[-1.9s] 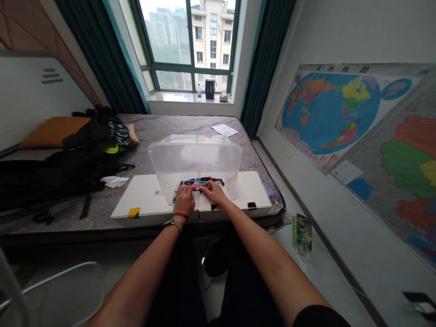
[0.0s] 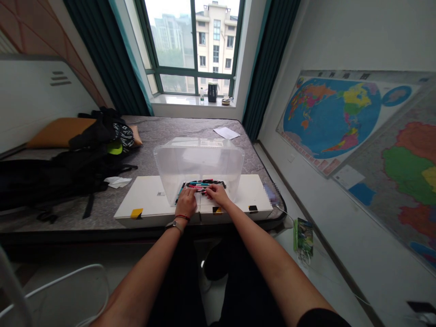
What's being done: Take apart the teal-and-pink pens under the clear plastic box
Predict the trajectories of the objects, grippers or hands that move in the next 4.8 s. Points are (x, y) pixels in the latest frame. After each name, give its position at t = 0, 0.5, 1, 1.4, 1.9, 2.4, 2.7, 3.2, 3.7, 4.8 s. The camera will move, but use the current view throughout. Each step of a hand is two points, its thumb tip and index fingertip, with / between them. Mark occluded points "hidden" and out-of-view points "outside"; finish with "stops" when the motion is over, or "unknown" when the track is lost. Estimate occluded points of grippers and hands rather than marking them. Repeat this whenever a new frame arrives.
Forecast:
left hand: (193, 195)/(199, 190) (197, 194)/(197, 196) (195, 195)/(197, 192) (192, 195)/(194, 192) (197, 194)/(197, 197) (198, 194)/(197, 198) (198, 194)/(197, 198) (199, 194)/(197, 199) (199, 194)/(199, 191) (199, 190)/(198, 190)
right hand: (205, 188)/(206, 192) (202, 174)/(203, 176) (174, 198)/(173, 198) (174, 204)/(174, 203) (207, 187)/(205, 189) (210, 191)/(208, 193) (210, 192)/(208, 193) (210, 192)/(209, 193) (209, 194)/(205, 191) (212, 193)/(210, 192)

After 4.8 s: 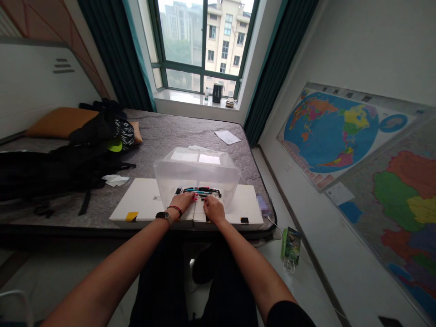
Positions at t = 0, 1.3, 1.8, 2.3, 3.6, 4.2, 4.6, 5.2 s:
right hand: (206, 203)/(204, 201) (206, 202)/(205, 201) (207, 203)/(205, 201) (197, 201)/(195, 201) (197, 194)/(195, 195) (197, 199)/(198, 199) (194, 203)/(193, 200) (212, 189)/(205, 193)

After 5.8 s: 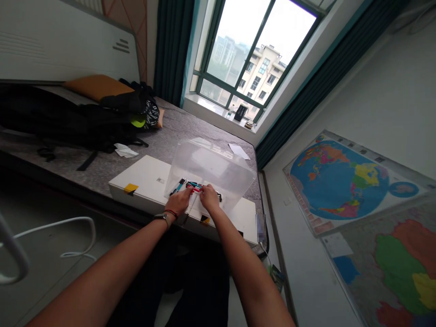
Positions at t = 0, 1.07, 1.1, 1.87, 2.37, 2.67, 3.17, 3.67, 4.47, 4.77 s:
right hand: (202, 192)/(199, 191) (195, 199)/(194, 195) (195, 198)/(194, 195) (199, 204)/(197, 203) (197, 202)/(194, 201) (196, 196)/(194, 196) (197, 195)/(197, 194) (197, 194)/(200, 195) (214, 193)/(213, 193) (209, 193)/(207, 194)

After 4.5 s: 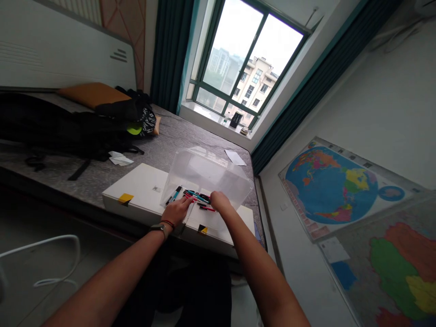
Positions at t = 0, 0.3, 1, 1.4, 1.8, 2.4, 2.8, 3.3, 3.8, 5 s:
thin pen refill: hidden hidden hidden hidden (212, 188) (204, 207) (202, 209) (200, 203) hidden (205, 192)
right hand: (212, 202)/(211, 202) (207, 202)/(204, 202) (199, 199)/(200, 199) (202, 197)/(201, 198) (208, 188)/(209, 184) (201, 204)/(201, 199) (199, 205)/(198, 202) (204, 199)/(200, 200) (193, 205)/(187, 200) (202, 194)/(201, 196)

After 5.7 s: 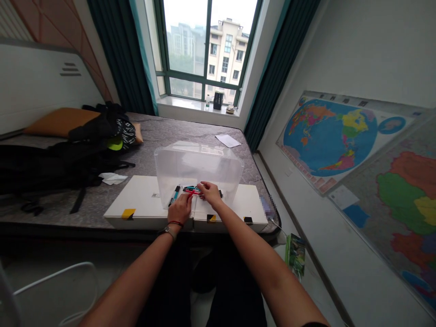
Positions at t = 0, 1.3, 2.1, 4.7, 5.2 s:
right hand: (198, 182)/(199, 182) (215, 193)/(213, 192) (203, 179)/(205, 179) (212, 185)/(213, 181) (208, 177)/(209, 178)

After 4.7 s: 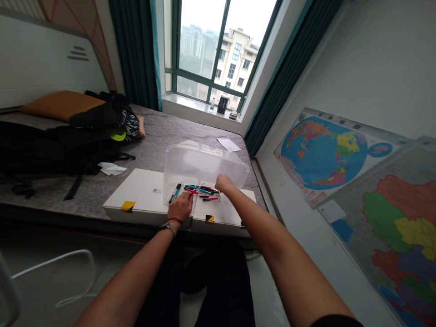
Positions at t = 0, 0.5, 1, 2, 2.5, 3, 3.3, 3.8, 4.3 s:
small black pen cap: hidden (211, 178) (207, 181) (204, 187) stops
right hand: (213, 186)/(215, 183) (212, 178)/(212, 179) (207, 181)/(208, 182) (202, 189)/(203, 189) stops

